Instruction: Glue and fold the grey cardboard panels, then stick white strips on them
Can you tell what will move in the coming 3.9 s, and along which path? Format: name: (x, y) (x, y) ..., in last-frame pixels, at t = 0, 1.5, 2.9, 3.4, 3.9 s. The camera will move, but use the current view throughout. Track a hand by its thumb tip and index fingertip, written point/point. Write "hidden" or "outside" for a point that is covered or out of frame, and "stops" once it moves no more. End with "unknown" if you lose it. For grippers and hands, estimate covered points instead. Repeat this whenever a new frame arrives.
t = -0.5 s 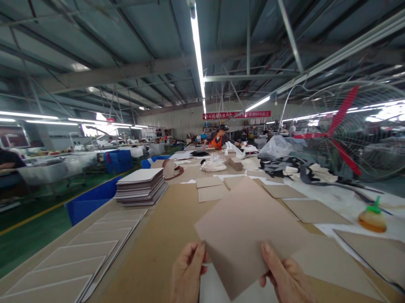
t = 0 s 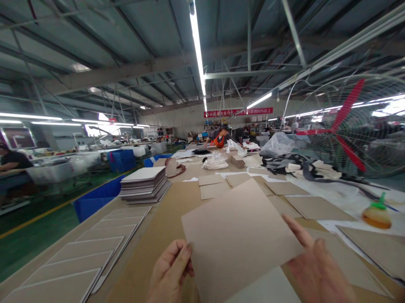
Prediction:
grey cardboard panel: (239, 238) outside (252, 302) stops
left hand: (192, 246)/(193, 263) (212, 298)/(211, 288) unknown
right hand: (315, 235)/(283, 216) (291, 280)/(290, 272) (282, 272)/(279, 267) (281, 271)/(278, 266) (281, 272)/(269, 261)

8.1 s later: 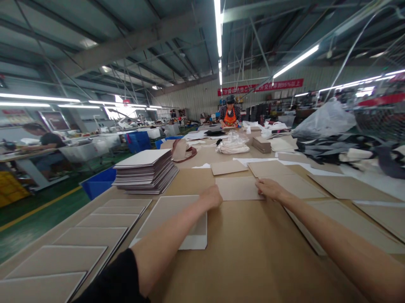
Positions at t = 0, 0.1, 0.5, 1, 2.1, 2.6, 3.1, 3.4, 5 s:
grey cardboard panel: (239, 188) (240, 192) (242, 191) (241, 189) (271, 288) hidden hidden hidden outside
right hand: (252, 187)/(256, 189) (257, 191)/(258, 196) (260, 188)/(262, 185) (256, 182)/(259, 182) (391, 302)/(342, 252) unknown

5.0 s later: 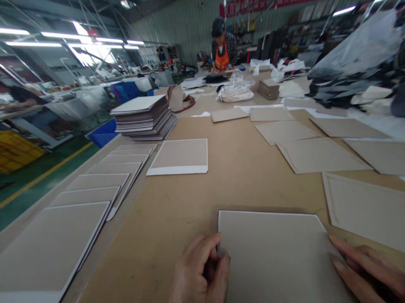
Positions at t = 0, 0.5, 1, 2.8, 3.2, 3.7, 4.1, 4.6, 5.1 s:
grey cardboard panel: (275, 261) (271, 261) (273, 264) (281, 239) (201, 192) (183, 171) (176, 163) (168, 165) (168, 165)
white backing board: (269, 214) (269, 214) (269, 214) (282, 245) (198, 239) (182, 197) (176, 182) (155, 187) (155, 187)

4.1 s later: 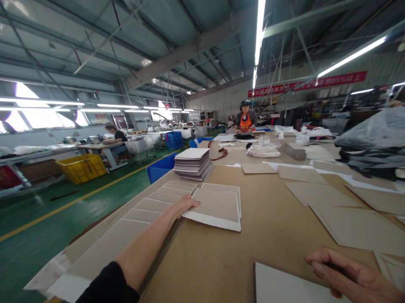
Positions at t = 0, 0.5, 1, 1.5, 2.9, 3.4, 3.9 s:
grey cardboard panel: (258, 168) (258, 168) (255, 167) (258, 170) (265, 203) (269, 196) (273, 188)
white backing board: (212, 221) (199, 220) stops
left hand: (202, 201)/(201, 203) (228, 216)/(230, 203) (241, 227)/(238, 213) (243, 234)/(239, 217) (241, 226)/(238, 219) (240, 227)/(238, 219) (235, 218)/(236, 209)

